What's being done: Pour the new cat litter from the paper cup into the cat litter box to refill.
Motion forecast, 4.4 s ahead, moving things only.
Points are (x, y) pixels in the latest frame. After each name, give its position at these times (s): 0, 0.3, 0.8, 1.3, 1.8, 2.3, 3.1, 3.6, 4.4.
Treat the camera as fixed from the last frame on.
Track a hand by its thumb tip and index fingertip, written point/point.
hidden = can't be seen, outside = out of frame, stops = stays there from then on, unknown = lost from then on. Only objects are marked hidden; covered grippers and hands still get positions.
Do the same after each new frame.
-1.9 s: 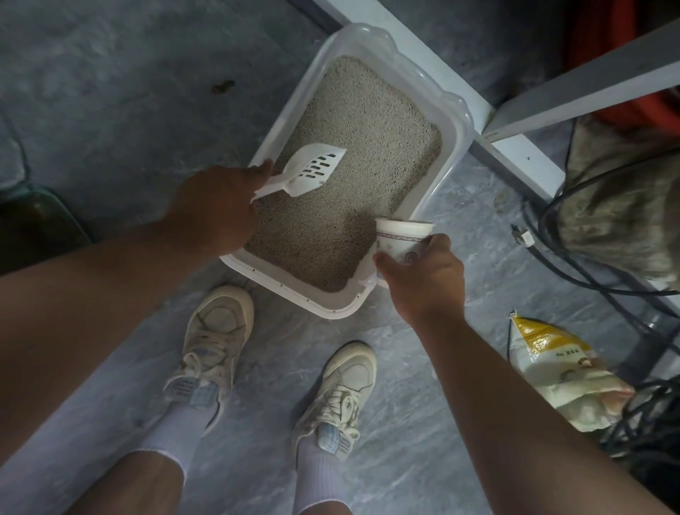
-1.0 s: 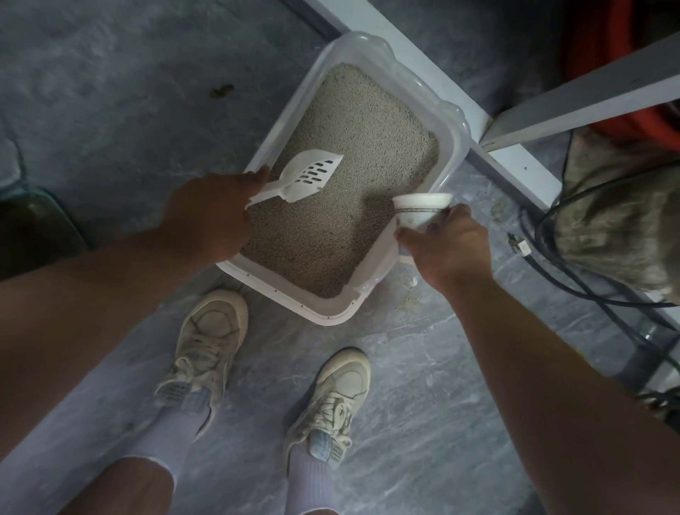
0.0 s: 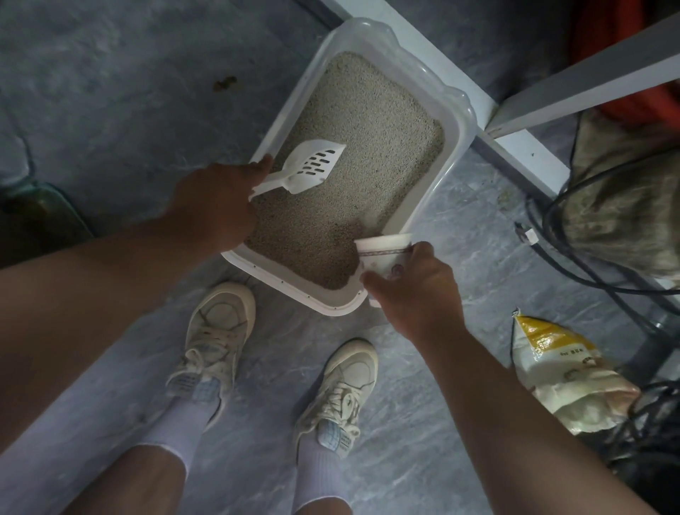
white paper cup: (385, 261) (386, 260) (354, 284) (340, 273) (328, 242) (367, 236) (430, 193) (452, 163) (444, 166)
right hand: (365, 269)/(405, 260) (367, 273)/(407, 261) (339, 297)/(373, 281) (327, 288)/(359, 269) (313, 256)/(348, 240) (346, 246)/(384, 237) (410, 204)/(448, 197) (432, 173)/(472, 165) (422, 178)/(454, 183)

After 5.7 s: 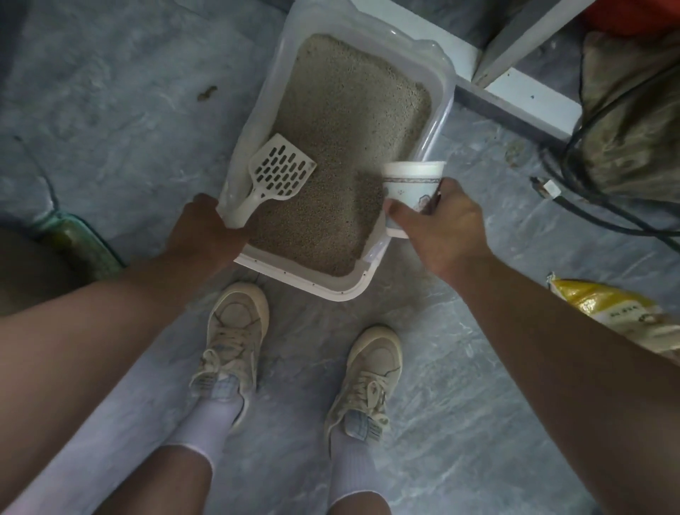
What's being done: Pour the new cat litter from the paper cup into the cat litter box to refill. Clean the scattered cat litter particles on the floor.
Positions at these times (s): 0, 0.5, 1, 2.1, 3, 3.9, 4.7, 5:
white paper cup: (411, 191) (511, 318) outside outside hidden (621, 365) stops
left hand: (249, 232)/(218, 211) (377, 305)/(344, 246) outside/(593, 447) outside outside/(652, 472) (606, 477)/(574, 426) (540, 375)/(518, 336) (541, 311)/(526, 292)
right hand: (389, 201)/(418, 194) (471, 352)/(523, 299) outside (666, 415)/(666, 416) (586, 356)/(609, 329) (612, 440)/(602, 439) (499, 351)/(490, 332) (483, 345)/(476, 325)

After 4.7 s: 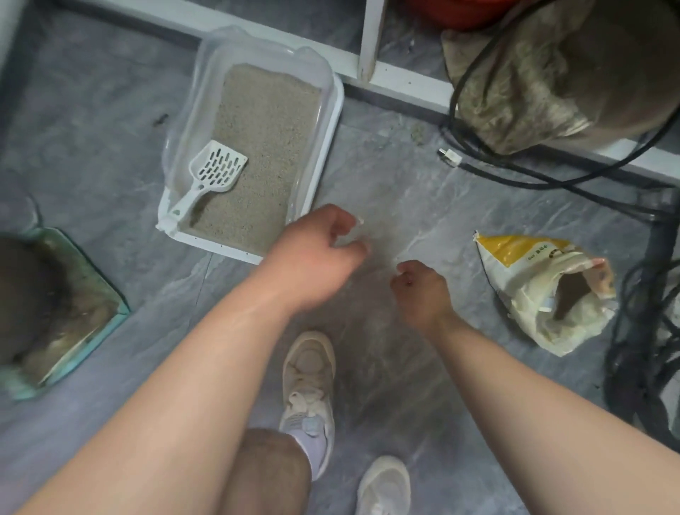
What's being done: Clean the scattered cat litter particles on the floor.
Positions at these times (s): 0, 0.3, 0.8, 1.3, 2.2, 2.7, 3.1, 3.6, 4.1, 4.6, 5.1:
left hand: (369, 239)/(359, 220) (370, 194)/(366, 188) (347, 261)/(349, 256) (314, 262)/(324, 263) (309, 264)/(326, 270) (322, 270)/(330, 270) (320, 271)/(329, 272) (321, 268)/(331, 269) stops
right hand: (401, 278)/(397, 268) (392, 280)/(389, 268) (394, 270)/(394, 261) (386, 246)/(383, 240) (355, 268)/(343, 245) (378, 273)/(371, 269) (369, 269)/(369, 262) (361, 272)/(362, 247) (349, 273)/(347, 250) (350, 271)/(348, 250) (376, 266)/(381, 256)

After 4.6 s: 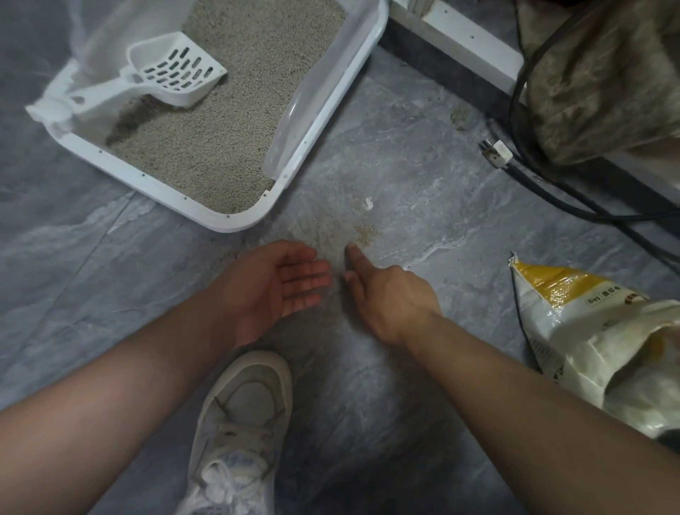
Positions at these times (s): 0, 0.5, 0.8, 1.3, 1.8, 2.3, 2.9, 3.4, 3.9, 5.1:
left hand: (305, 250)/(320, 256) (308, 249)/(324, 259) (312, 252)/(326, 261) (307, 254)/(322, 263) (307, 252)/(322, 260) (312, 255)/(327, 267) (314, 257)/(329, 267) (314, 255)/(329, 266) (311, 237)/(341, 272) (310, 231)/(352, 259)
right hand: (349, 267)/(349, 239) (384, 270)/(392, 259) (374, 269)/(387, 239) (394, 268)/(411, 234) (395, 251)/(380, 234) (379, 258)/(357, 223) (404, 256)/(384, 232) (392, 267)/(372, 239) (362, 249)/(373, 244) (318, 260)/(313, 267)

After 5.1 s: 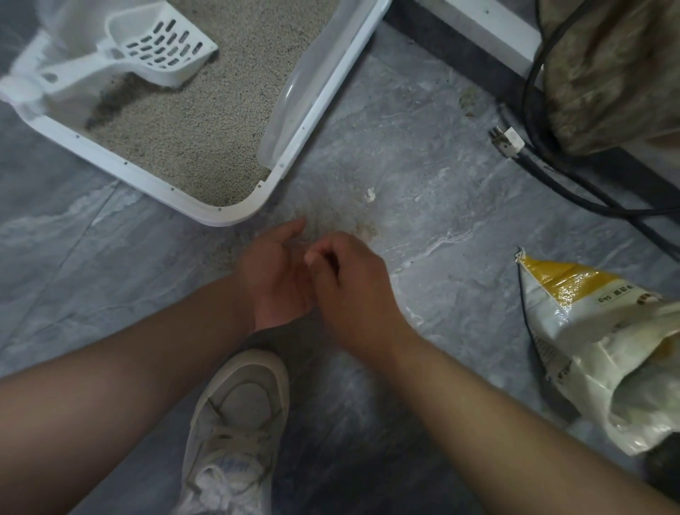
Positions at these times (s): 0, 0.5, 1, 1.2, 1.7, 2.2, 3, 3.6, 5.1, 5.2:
left hand: (309, 225)/(354, 255) (314, 220)/(362, 247) (310, 226)/(344, 250) (292, 228)/(334, 251) (290, 222)/(332, 245) (291, 220)/(333, 244) (284, 220)/(324, 242) (294, 225)/(334, 247) (286, 222)/(326, 239) (286, 221)/(326, 239)
right hand: (317, 257)/(312, 264) (301, 270)/(300, 274) (333, 258)/(329, 237) (384, 252)/(383, 248) (381, 238)/(382, 230) (372, 248)/(375, 231) (363, 231)/(366, 242) (293, 277)/(299, 281) (359, 276)/(348, 225) (355, 275)/(343, 223)

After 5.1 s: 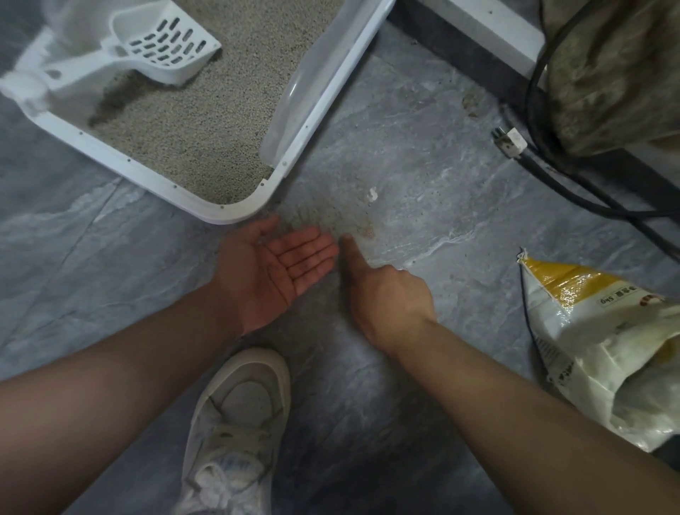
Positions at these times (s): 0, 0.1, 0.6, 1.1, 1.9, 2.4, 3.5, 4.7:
right hand: (360, 276)/(349, 224) (356, 275)/(345, 222) (361, 270)/(367, 235) (377, 248)/(382, 255) (382, 238)/(379, 242) (297, 275)/(299, 269) (366, 266)/(380, 234) (376, 232)/(374, 235)

